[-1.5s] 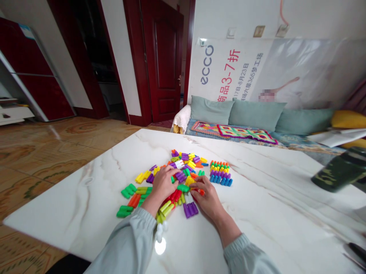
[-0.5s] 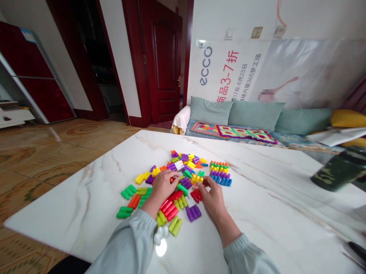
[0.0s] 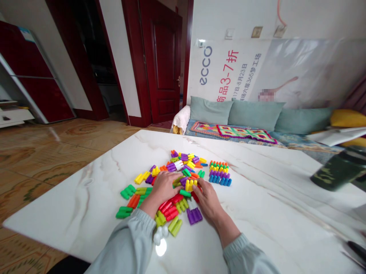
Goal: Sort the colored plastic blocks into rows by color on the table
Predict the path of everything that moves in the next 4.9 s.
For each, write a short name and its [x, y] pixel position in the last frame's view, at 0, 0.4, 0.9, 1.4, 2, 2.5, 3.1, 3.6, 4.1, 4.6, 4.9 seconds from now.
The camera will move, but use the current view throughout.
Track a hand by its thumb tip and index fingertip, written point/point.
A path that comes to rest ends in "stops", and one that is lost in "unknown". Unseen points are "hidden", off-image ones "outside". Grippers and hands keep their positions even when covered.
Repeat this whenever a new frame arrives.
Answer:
lime three-peg block: [182, 205] [182, 205] [182, 205] [182, 205] [182, 205] [178, 206] [181, 208] [203, 185] [206, 186] stops
left hand: [181, 186]/[184, 176] [178, 182]/[183, 173] [178, 171]/[181, 167] [185, 179]/[187, 176] [177, 171]/[182, 172] [178, 171]/[183, 173] [177, 170]/[181, 172] [165, 165]/[170, 166] [174, 173]/[178, 169] [154, 201]/[165, 186] [162, 187]/[167, 181]
right hand: [194, 185]/[194, 188] [192, 186]/[191, 187] [193, 186]/[192, 177] [197, 182]/[197, 180] [180, 211]/[174, 210] [184, 207]/[175, 200] [184, 212]/[176, 202] [197, 181]/[199, 179] [200, 181]/[202, 181] stops

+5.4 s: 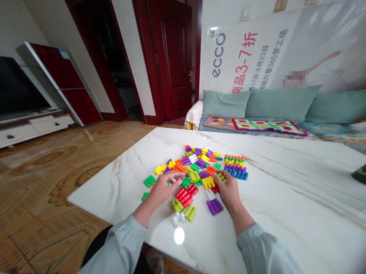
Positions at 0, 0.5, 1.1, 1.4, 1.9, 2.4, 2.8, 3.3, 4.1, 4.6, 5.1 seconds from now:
lime three-peg block: [221, 177] [221, 177] [221, 178] [221, 177] [221, 178] [220, 178] [221, 178] [221, 178] [213, 174] [230, 165] [228, 176]
lime two-peg block: [190, 213] [190, 213] [198, 193] stops
small lime block: hidden hidden hidden hidden hidden hidden [191, 166] [190, 165] [187, 163] [184, 160] [183, 160]
orange two-peg block: hidden hidden hidden hidden hidden [191, 153] [184, 162] [187, 167] [196, 167] stops
left hand: [181, 181]/[185, 177] [187, 240]/[188, 204] [194, 186]/[199, 186] [189, 161]/[192, 151] [191, 163]/[196, 155] [193, 159]/[194, 156] [183, 160]/[190, 156] [177, 157]/[187, 152] [183, 164]/[184, 152] [184, 163]/[184, 155] [181, 160]/[184, 158]
right hand: [214, 173]/[215, 175] [214, 173]/[215, 175] [214, 173]/[214, 175] [214, 173]/[214, 175] [214, 173]/[214, 176] [214, 173]/[214, 175] [214, 173]/[214, 175] [213, 173]/[215, 172] [214, 175]/[213, 171] [232, 168]/[235, 164] [233, 175]/[231, 172]

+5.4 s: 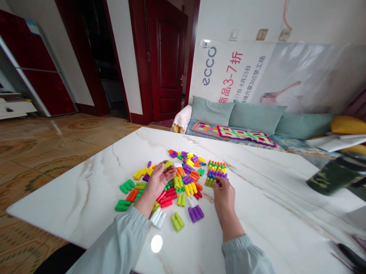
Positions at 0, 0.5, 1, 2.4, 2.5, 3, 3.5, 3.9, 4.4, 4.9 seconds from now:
small lime block: [168, 164] [166, 163] [164, 169] [173, 171] [172, 169] hidden hidden hidden hidden hidden
left hand: [165, 164]/[168, 163] [164, 163]/[165, 165] [169, 167]/[168, 172] [172, 174]/[174, 168] [171, 172]/[174, 165] [182, 166]/[185, 156] [198, 165]/[197, 157] [186, 159]/[188, 155] [186, 161]/[190, 157] [190, 168]/[194, 159]
right hand: [215, 182]/[213, 178] [214, 182]/[214, 178] [209, 179]/[208, 177] [192, 188]/[192, 183] [192, 187]/[192, 182] [195, 184]/[192, 185] stops

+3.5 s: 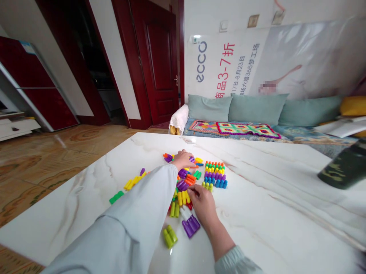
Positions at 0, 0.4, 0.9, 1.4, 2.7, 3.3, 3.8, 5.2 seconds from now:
green two-peg block: hidden hidden hidden hidden [173, 193] [182, 190] [196, 182] [177, 193]
left hand: [195, 168]/[193, 159] [179, 163]/[183, 159] [180, 165]/[185, 160] [187, 171]/[191, 162] [167, 231]/[170, 209] [170, 189]/[177, 183] [163, 182]/[165, 178] [159, 182]/[163, 178]
right hand: [190, 191]/[186, 192] [191, 191]/[186, 192] [191, 191]/[187, 192] [190, 191]/[186, 191] [189, 190]/[187, 193] [189, 190]/[187, 193] [192, 186]/[192, 183] [177, 214]/[178, 200]

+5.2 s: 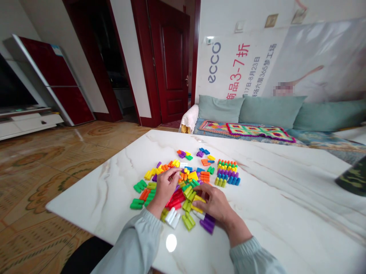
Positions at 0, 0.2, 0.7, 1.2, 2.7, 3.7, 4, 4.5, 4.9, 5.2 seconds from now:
lime two-peg block: hidden hidden hidden [191, 195] [238, 174] [231, 185] stops
left hand: [178, 173]/[181, 170] [175, 178]/[180, 175] [179, 191]/[186, 182] [180, 191]/[190, 183] [189, 185]/[189, 181] [181, 178]/[182, 177] [169, 172]/[170, 168] [177, 183]/[183, 170] [179, 182]/[184, 177] [180, 182]/[184, 177]
right hand: [194, 203]/[194, 191] [195, 200]/[194, 191] [196, 198]/[195, 191] [195, 198]/[194, 191] [236, 176]/[235, 172] [233, 188]/[232, 182] [231, 187]/[231, 182] [225, 182]/[226, 179] [211, 189]/[211, 186] [195, 212]/[181, 206]

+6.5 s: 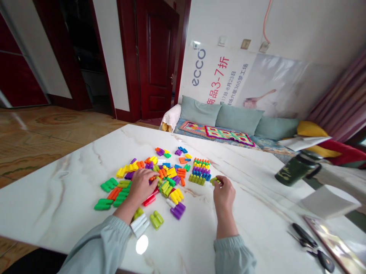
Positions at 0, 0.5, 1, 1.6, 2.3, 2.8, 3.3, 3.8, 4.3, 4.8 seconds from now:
red plastic blocks: [150, 198] [150, 198] [150, 198] [150, 198] [150, 198] [150, 198] [151, 198] [157, 174] [163, 169] [163, 169]
left hand: [157, 178]/[160, 176] [157, 178]/[160, 176] [157, 178]/[159, 176] [157, 178]/[159, 176] [157, 178]/[159, 176] [148, 184]/[152, 176] [151, 208]/[159, 193] [156, 179]/[163, 173] [147, 181]/[152, 177] [156, 191]/[166, 182]
right hand: [218, 181]/[216, 177] [212, 182]/[208, 178] [213, 183]/[208, 176] [196, 178]/[191, 173] [181, 182]/[182, 175] [166, 206]/[175, 181] [169, 195]/[168, 183] [166, 177]/[168, 165] [175, 175]/[176, 168] [176, 176]/[176, 174]

